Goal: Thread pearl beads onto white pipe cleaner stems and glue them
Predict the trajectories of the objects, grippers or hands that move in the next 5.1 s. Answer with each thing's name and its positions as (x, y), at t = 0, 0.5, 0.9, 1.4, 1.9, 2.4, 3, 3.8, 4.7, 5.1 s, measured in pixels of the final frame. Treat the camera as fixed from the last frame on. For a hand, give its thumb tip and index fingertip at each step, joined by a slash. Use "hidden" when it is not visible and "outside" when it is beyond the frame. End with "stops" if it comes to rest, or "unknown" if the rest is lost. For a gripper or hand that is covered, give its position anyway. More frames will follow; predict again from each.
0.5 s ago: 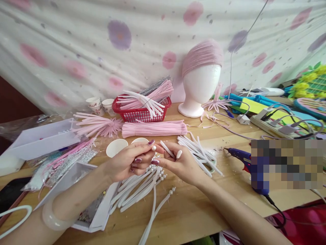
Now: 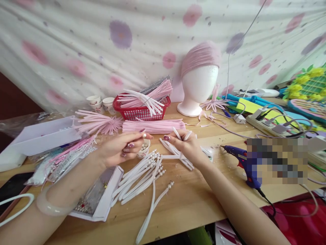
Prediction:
white pipe cleaner: (181, 136) (180, 133) (180, 138) (168, 169) (167, 172) (168, 172) (163, 167) (159, 158) (166, 194) (167, 194)
large pearl bead: (144, 135) (2, 96) (134, 158) (142, 160) (144, 164) (148, 164) hidden hidden (141, 217) (141, 218)
left hand: (144, 132)/(147, 137) (8, 82)/(10, 97) (134, 153)/(139, 161) (138, 158)/(149, 155) (141, 164)/(146, 157) (149, 164)/(150, 160) (152, 162)/(156, 160) (141, 156)/(144, 156) (137, 166)/(137, 162) (142, 169)/(140, 156)
right hand: (162, 136)/(171, 145) (163, 138)/(175, 143) (166, 141)/(165, 145) (150, 173)/(155, 182) (148, 171)/(155, 182) (148, 171)/(152, 181) (146, 171)/(152, 176) (148, 163)/(148, 155) (143, 181)/(151, 192) (144, 179)/(150, 192)

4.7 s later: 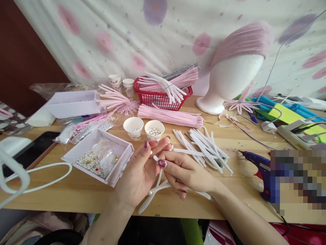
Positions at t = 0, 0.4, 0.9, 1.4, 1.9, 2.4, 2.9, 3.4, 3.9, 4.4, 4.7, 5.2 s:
white pipe cleaner: (178, 180) (179, 180) (179, 184) (179, 183) (168, 172) (160, 158) (167, 159) (171, 156) (172, 154) (180, 156) (178, 158) (176, 158)
large pearl bead: (150, 193) (151, 194) (150, 191) (148, 185) (146, 183) (152, 161) (158, 143) (167, 140) (169, 139) (179, 142) (179, 146) (175, 150)
large pearl bead: hidden hidden hidden (155, 160) (159, 155) (158, 153) (158, 152) (157, 151) (159, 149) (167, 150) (164, 153) (160, 155)
small pearl bead: hidden hidden hidden hidden hidden hidden hidden hidden hidden (130, 136) (150, 149) (151, 149)
left hand: (156, 146)/(155, 143) (159, 150)/(158, 138) (162, 151)/(161, 140) (172, 163)/(172, 140) (162, 149)/(171, 140) (152, 155)/(151, 146) (159, 148)/(154, 141) (135, 125)/(141, 128) (145, 132)/(146, 127) (143, 129)/(136, 132) (151, 145)/(148, 143) (154, 146)/(150, 144)
right hand: (157, 162)/(162, 175) (158, 161)/(161, 174) (157, 162)/(162, 177) (157, 161)/(160, 175) (161, 159)/(163, 167) (165, 148)/(161, 152) (160, 154)/(160, 162) (162, 152)/(160, 159) (165, 149)/(161, 157) (172, 150)/(166, 159) (168, 155)/(170, 166) (164, 158)/(170, 169)

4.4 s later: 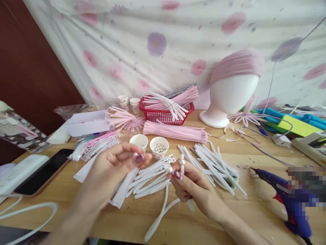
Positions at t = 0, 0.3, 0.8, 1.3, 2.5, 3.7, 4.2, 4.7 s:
white pipe cleaner: (183, 177) (182, 179) (180, 178) (180, 179) (170, 201) (172, 189) (176, 187) (177, 185)
large pearl bead: (182, 161) (182, 166) (179, 169) (179, 170) (164, 183) (167, 172) (173, 166) (173, 164)
large pearl bead: (170, 169) (168, 173) (164, 174) (164, 174) (160, 206) (158, 185) (161, 176) (161, 175)
small pearl bead: (135, 156) (154, 168) (156, 168) (157, 168) (155, 208) (153, 184) (157, 175) (158, 173)
small pearl bead: hidden hidden hidden hidden (158, 171) (165, 168) (172, 161) (172, 160)
left hand: (147, 149)/(142, 151) (155, 165)/(152, 162) (157, 166)/(155, 163) (158, 166)/(155, 161) (162, 170)/(167, 165) (148, 167)/(156, 162) (161, 173)/(161, 172) (161, 171)/(163, 170)
right hand: (175, 171)/(170, 179) (171, 175)/(174, 187) (168, 177)/(175, 190) (168, 175)/(177, 188) (163, 192)/(169, 213) (163, 181)/(162, 198) (164, 177)/(163, 187) (164, 176)/(167, 187)

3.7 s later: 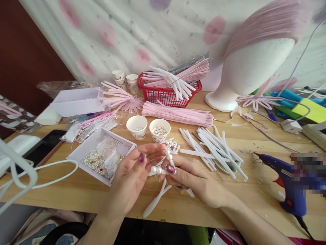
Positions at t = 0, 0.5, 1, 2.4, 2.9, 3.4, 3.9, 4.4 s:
white pipe cleaner: (176, 176) (180, 173) (181, 172) (173, 183) (169, 182) (171, 184) (161, 180) (150, 183)
large pearl bead: (170, 157) (177, 150) (177, 148) hidden hidden hidden (170, 169) (161, 175)
large pearl bead: (159, 171) (163, 162) (163, 161) (164, 155) (168, 174) (164, 170) (161, 168) (150, 169)
small pearl bead: (153, 169) (158, 160) (159, 158) hidden hidden hidden (162, 163) (151, 165)
small pearl bead: (168, 152) (177, 145) (176, 144) hidden hidden (183, 181) (174, 176) (163, 171)
left hand: (148, 151)/(157, 145) (164, 158)/(163, 157) (163, 156)/(165, 155) (162, 153)/(173, 156) (167, 180)/(178, 172) (169, 185)/(180, 175) (166, 172)/(170, 187) (157, 177)/(161, 190)
right hand: (165, 168)/(163, 184) (167, 163)/(165, 172) (167, 162)/(170, 172) (158, 165)/(163, 181) (170, 170)/(166, 164) (171, 172)/(166, 175) (187, 181)/(188, 173) (302, 200)/outside

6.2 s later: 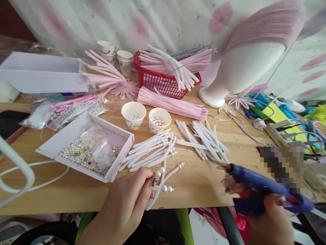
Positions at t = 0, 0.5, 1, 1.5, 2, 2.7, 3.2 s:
white pipe cleaner: (154, 186) (152, 176) stops
blue hot glue gun: (257, 187) (205, 181) stops
left hand: (149, 178)/(156, 184) (142, 176)/(154, 173) (142, 176)/(154, 173) (141, 178)/(155, 173) (141, 176)/(154, 173) (143, 176)/(155, 174) (142, 178)/(154, 173)
right hand: (249, 184)/(237, 185) (209, 184)/(199, 200) unknown

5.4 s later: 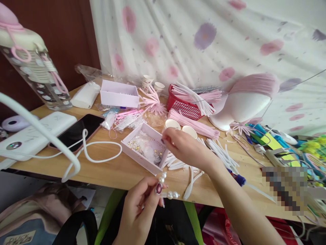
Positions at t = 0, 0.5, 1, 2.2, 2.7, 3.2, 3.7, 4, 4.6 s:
white pipe cleaner: (162, 193) (195, 196) (218, 200) (212, 193) (212, 195) (213, 196) (211, 197) (210, 197) (211, 201)
large pearl bead: (170, 195) (203, 199) (227, 206) (220, 198) (220, 200) (221, 201) (219, 203) (217, 202) (220, 207)
large pearl bead: (161, 180) (195, 184) (218, 188) (210, 180) (211, 181) (212, 182) (210, 183) (209, 182) (211, 186)
small pearl bead: (164, 176) (197, 181) (220, 186) (212, 177) (213, 178) (214, 179) (212, 180) (211, 179) (213, 183)
small pearl bead: (175, 195) (208, 200) (233, 210) (225, 200) (226, 203) (227, 204) (225, 206) (224, 206) (226, 211)
left hand: (162, 183)/(167, 190) (199, 184)/(197, 196) (222, 187)/(219, 200) (212, 181)/(211, 191) (212, 181)/(211, 192) (213, 181)/(212, 193) (213, 184)/(210, 194) (211, 183)/(209, 194) (210, 188)/(209, 200)
right hand: (167, 140)/(165, 145) (207, 166)/(205, 179) (222, 171)/(217, 174) (218, 170)/(211, 174) (218, 172)/(212, 176) (219, 174)/(214, 176) (218, 175)/(214, 175) (216, 174)/(212, 173) (218, 175)/(212, 166)

